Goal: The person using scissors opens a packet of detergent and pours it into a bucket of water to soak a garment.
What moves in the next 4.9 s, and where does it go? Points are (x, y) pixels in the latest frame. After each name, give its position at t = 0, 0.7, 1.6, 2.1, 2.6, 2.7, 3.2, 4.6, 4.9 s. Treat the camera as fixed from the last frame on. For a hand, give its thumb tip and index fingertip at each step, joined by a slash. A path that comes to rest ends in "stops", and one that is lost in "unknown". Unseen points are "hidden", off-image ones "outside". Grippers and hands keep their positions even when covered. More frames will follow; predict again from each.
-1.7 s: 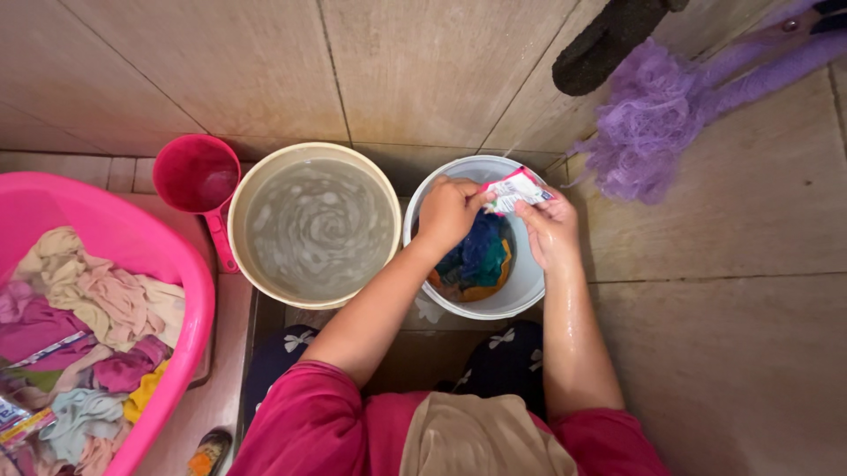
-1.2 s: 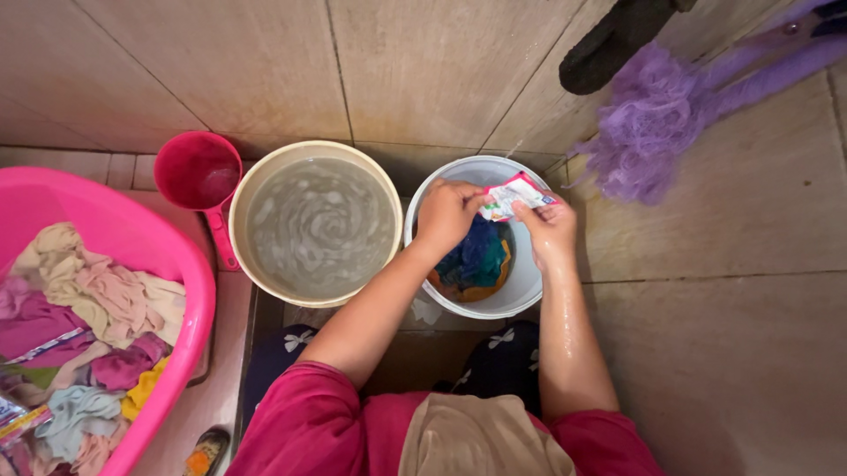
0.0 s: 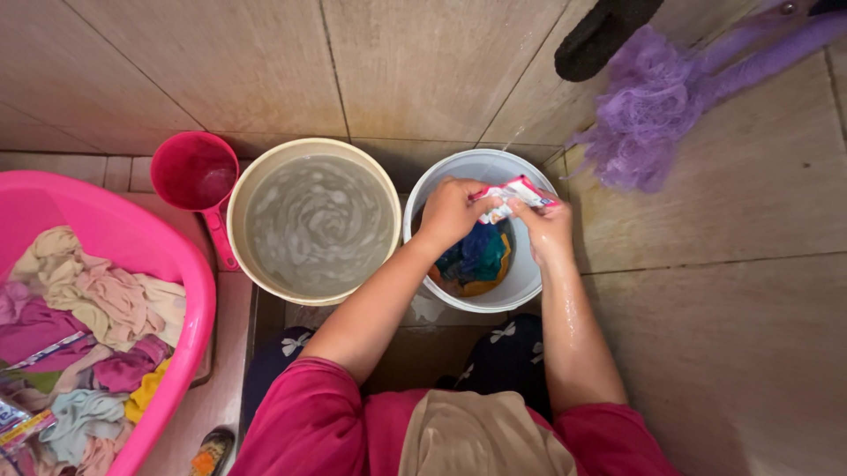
left hand: (499, 201)/(492, 195) (490, 193)/(484, 188) (486, 195)/(482, 201) (489, 193)/(476, 203) (490, 200)/(485, 181) (486, 199)/(481, 185) (478, 200)/(473, 196) (511, 241)/(501, 166) (507, 239)/(509, 183)
right hand: (511, 201)/(515, 192) (511, 203)/(513, 193) (508, 209)/(515, 191) (507, 204)/(516, 189) (529, 197)/(534, 183) (527, 199)/(531, 186) (518, 210)/(523, 201) (512, 215)/(501, 213) (504, 218)/(490, 219)

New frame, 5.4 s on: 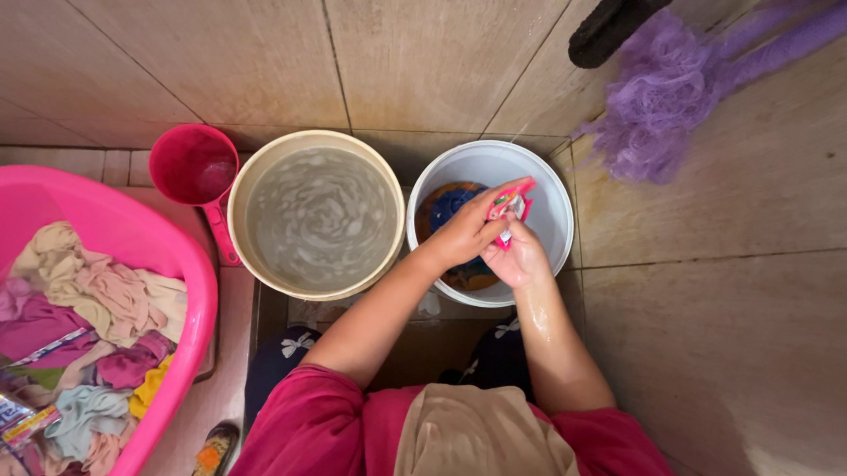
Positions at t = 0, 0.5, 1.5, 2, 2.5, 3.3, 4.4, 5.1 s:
pink and white detergent packet: (511, 209) (524, 205) (507, 222) (494, 242) (487, 251) (461, 236) (475, 237) (472, 239)
left hand: (510, 218)/(525, 179) (513, 223)/(509, 174) (509, 223)/(505, 218) (492, 232)/(477, 231) (490, 234)/(472, 235) (461, 209)/(462, 222) (485, 214)/(466, 216) (487, 215)/(470, 219)
right hand: (513, 209)/(493, 203) (539, 202)/(509, 193) (519, 216)/(522, 198) (508, 232)/(522, 218) (506, 243)/(518, 228) (523, 262)/(538, 263) (495, 228)/(503, 219) (496, 234)/(503, 225)

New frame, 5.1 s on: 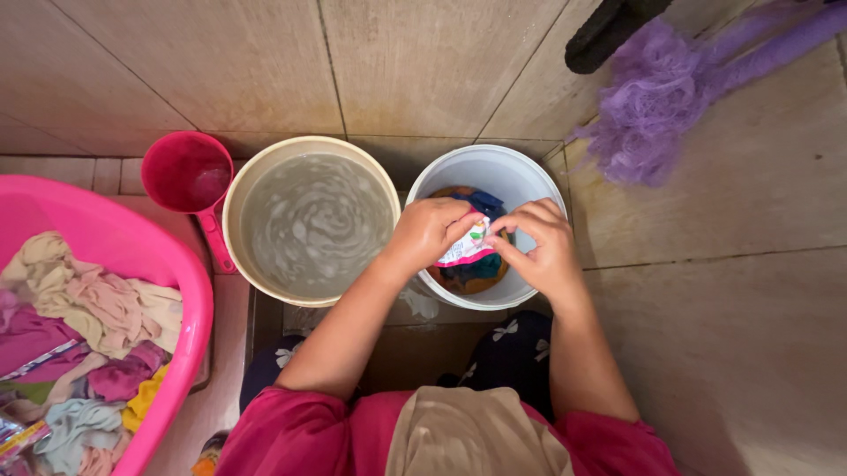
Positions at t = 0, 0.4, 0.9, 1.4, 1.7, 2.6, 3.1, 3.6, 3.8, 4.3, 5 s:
pink and white detergent packet: (466, 243) (469, 249) (457, 248) (461, 248) (463, 254) (464, 246) (480, 240) (485, 239) (483, 234) (466, 190) (460, 190)
blue, teal and orange garment: (474, 268) (474, 268) (474, 268) (474, 268) (474, 268) (474, 268) (474, 268) (474, 268) (474, 268) (474, 268) (462, 233)
left hand: (480, 219)/(464, 223) (479, 218)/(465, 226) (472, 211)/(473, 225) (473, 213)/(463, 225) (481, 218)/(461, 228) (474, 245)/(461, 234) (480, 253)/(492, 210) (478, 226)/(495, 203) (478, 221)/(489, 204) (474, 191)/(469, 176) (466, 181)/(457, 174)
right hand: (489, 238)/(496, 229) (495, 238)/(497, 230) (482, 259)/(491, 242) (482, 262)/(491, 261) (481, 272)/(497, 272) (508, 246)/(499, 245) (494, 246)/(483, 242) (493, 249)/(484, 240) (497, 249)/(483, 238) (531, 229)/(523, 221) (435, 249)/(436, 234)

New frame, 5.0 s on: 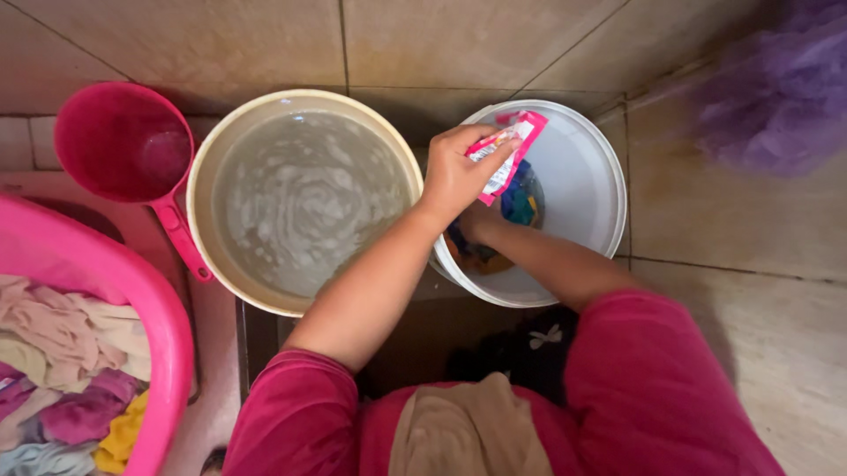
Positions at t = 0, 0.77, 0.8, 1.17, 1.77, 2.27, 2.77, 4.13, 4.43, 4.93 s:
pink and white detergent packet: (506, 153) (517, 149) (517, 148) (515, 146) (524, 133) (523, 146) (526, 144) stops
blue, teal and orange garment: (513, 206) (511, 198) (511, 199) (483, 223) (532, 192) (542, 220) (533, 195) (508, 205) (527, 216) (534, 192)
left hand: (515, 142)/(502, 133) (524, 143)/(510, 132) (525, 141)/(510, 131) (519, 143)/(508, 134) (504, 134)/(509, 118) (500, 137)/(508, 124) (505, 131)/(511, 121) stops
right hand: (449, 212)/(448, 195) (453, 215)/(443, 199) (444, 220)/(434, 206) (441, 183)/(436, 164) (446, 211)/(443, 191) (503, 188)/(502, 169) (457, 237)/(446, 186) (493, 135)/(481, 129) (495, 184)/(487, 174) (433, 205)/(428, 182)

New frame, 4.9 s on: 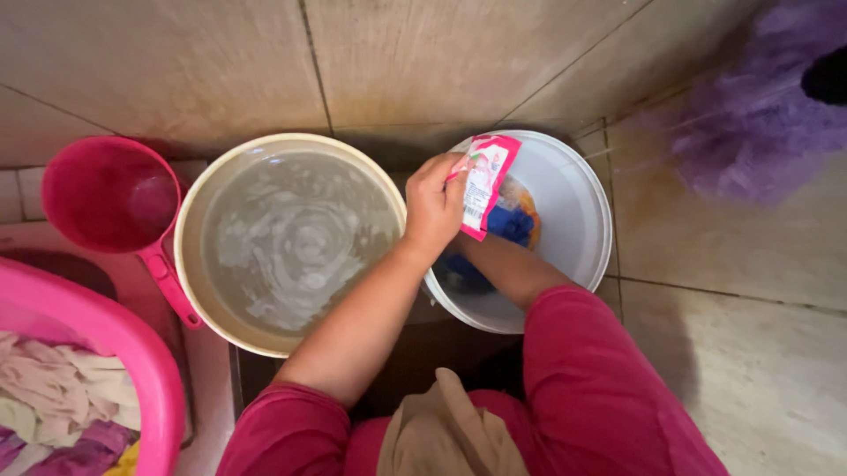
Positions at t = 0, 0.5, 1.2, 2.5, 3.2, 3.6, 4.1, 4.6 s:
blue, teal and orange garment: (503, 229) (522, 244) (502, 223) (494, 244) (493, 236) (477, 251) (501, 225) (490, 255)
right hand: (413, 243)/(405, 221) (526, 250)/(524, 225) (422, 244)/(426, 190) (417, 240)/(412, 204) (429, 248)/(423, 223) (446, 216)/(435, 194) (431, 263)/(428, 214) (450, 266)/(439, 217)

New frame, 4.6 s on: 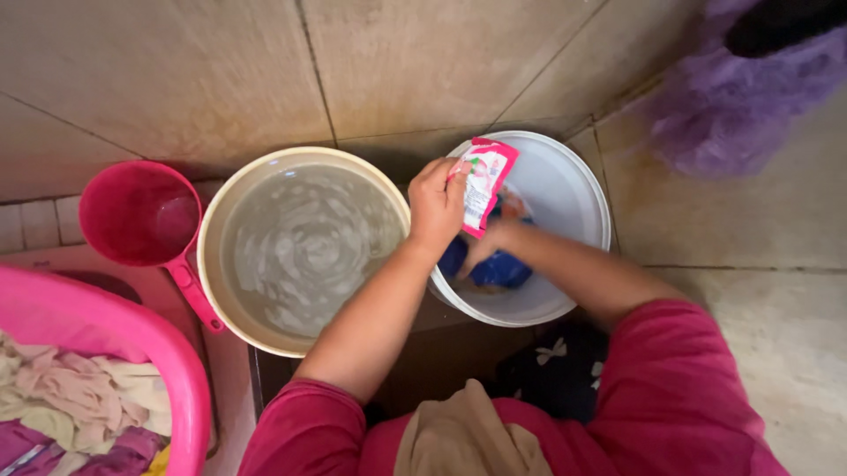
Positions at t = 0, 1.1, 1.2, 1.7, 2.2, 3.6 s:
blue, teal and orange garment: (496, 262) (486, 254) (480, 246) (486, 244) (479, 256) (474, 259)
left hand: (464, 165)/(464, 162) (465, 160)/(466, 161) (467, 160)/(466, 162) (460, 155)/(461, 154) (455, 153)/(457, 156) (446, 164)/(445, 177)
right hand: (457, 274)/(445, 226) (435, 248)/(448, 215) (433, 230)/(444, 200) (457, 256)/(461, 229) (425, 214)/(421, 201) (439, 307)/(453, 302)

